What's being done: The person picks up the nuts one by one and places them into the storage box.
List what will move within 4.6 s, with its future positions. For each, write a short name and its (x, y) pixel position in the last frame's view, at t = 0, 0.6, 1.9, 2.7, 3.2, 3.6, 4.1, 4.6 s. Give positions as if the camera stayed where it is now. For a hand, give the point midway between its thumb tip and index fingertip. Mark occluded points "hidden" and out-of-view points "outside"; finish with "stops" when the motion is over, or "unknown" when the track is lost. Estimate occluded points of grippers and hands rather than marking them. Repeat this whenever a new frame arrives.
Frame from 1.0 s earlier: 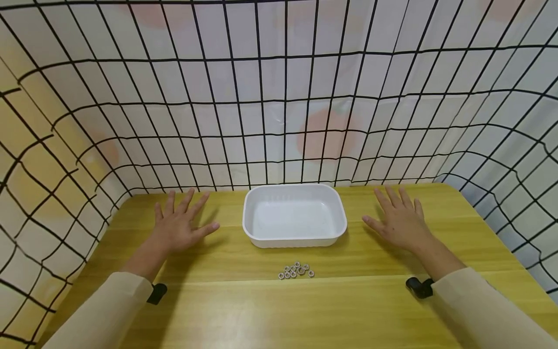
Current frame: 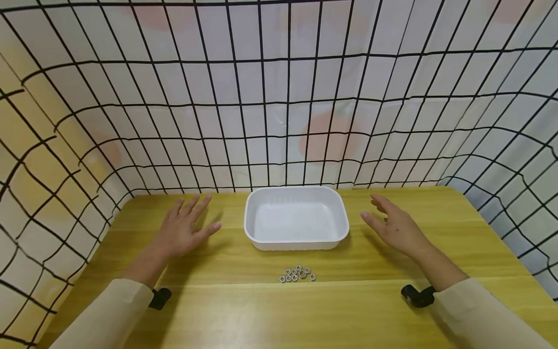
left hand: (218, 209) (220, 206) (240, 207) (250, 207) (252, 210) (254, 212) stops
right hand: (369, 202) (366, 203) (336, 239) (319, 272) (317, 278) (316, 281) stops

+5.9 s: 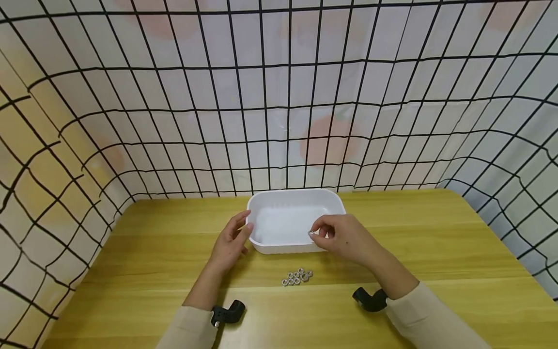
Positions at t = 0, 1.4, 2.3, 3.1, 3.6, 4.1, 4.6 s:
small silver hex nut: (311, 234) (300, 221) stops
right hand: (316, 238) (312, 224) (317, 271) (315, 276) stops

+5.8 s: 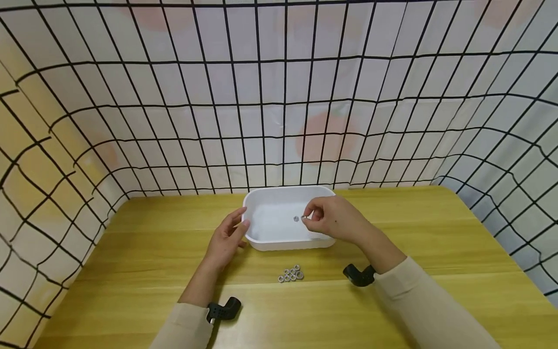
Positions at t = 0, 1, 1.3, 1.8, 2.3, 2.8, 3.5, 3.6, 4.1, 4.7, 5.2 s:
small silver hex nut: (303, 218) (289, 217) (289, 217) (289, 219) stops
right hand: (309, 222) (294, 219) (294, 217) (291, 214) (293, 209) (293, 227) (303, 264) (304, 268) (305, 277) (304, 278) (307, 271)

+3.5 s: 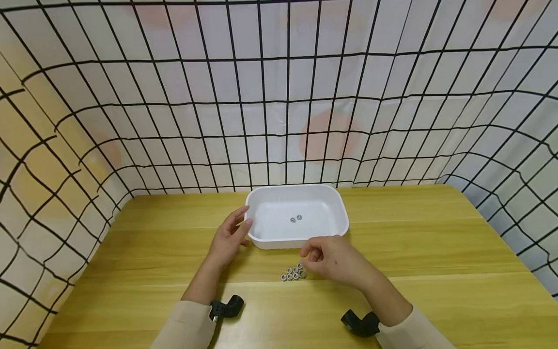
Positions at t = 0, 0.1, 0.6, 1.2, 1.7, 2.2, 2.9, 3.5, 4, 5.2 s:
larger silver hex nut: (303, 274) (303, 274) (303, 274) (302, 274) (306, 265) (307, 261) (312, 241) (311, 224) (306, 215) (305, 215)
right hand: (306, 262) (307, 266) (308, 276) (307, 276) (310, 269) (312, 265) (318, 245) (317, 228) (312, 219) (309, 217)

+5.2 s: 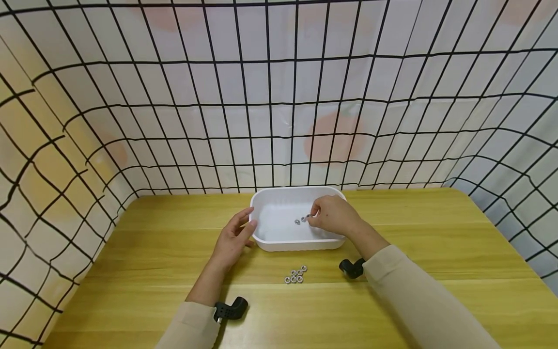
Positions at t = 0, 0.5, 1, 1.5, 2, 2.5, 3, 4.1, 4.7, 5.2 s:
small silver hex nut: (304, 269) (304, 269) (304, 269) (304, 269) (304, 269) (304, 269) (304, 269) (304, 271) (303, 265) (304, 246)
right hand: (314, 219) (314, 213) (310, 213) (311, 217) (312, 232) (312, 249) (310, 267) (307, 274) (305, 269) (309, 249)

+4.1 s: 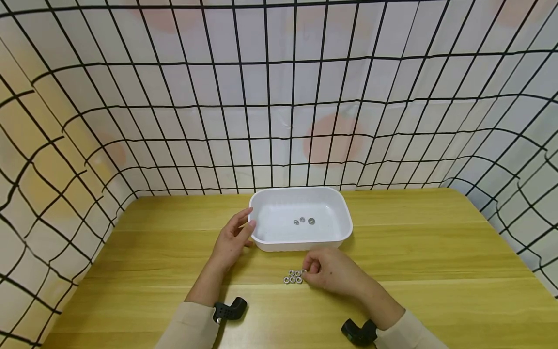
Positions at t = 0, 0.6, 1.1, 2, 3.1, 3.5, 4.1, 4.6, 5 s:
small silver hex nut: (303, 271) (302, 265) (304, 246) (299, 222) (290, 222) (288, 233) stops
right hand: (307, 274) (305, 269) (308, 249) (303, 224) (294, 223) (292, 220) (294, 224) (293, 239) (291, 256)

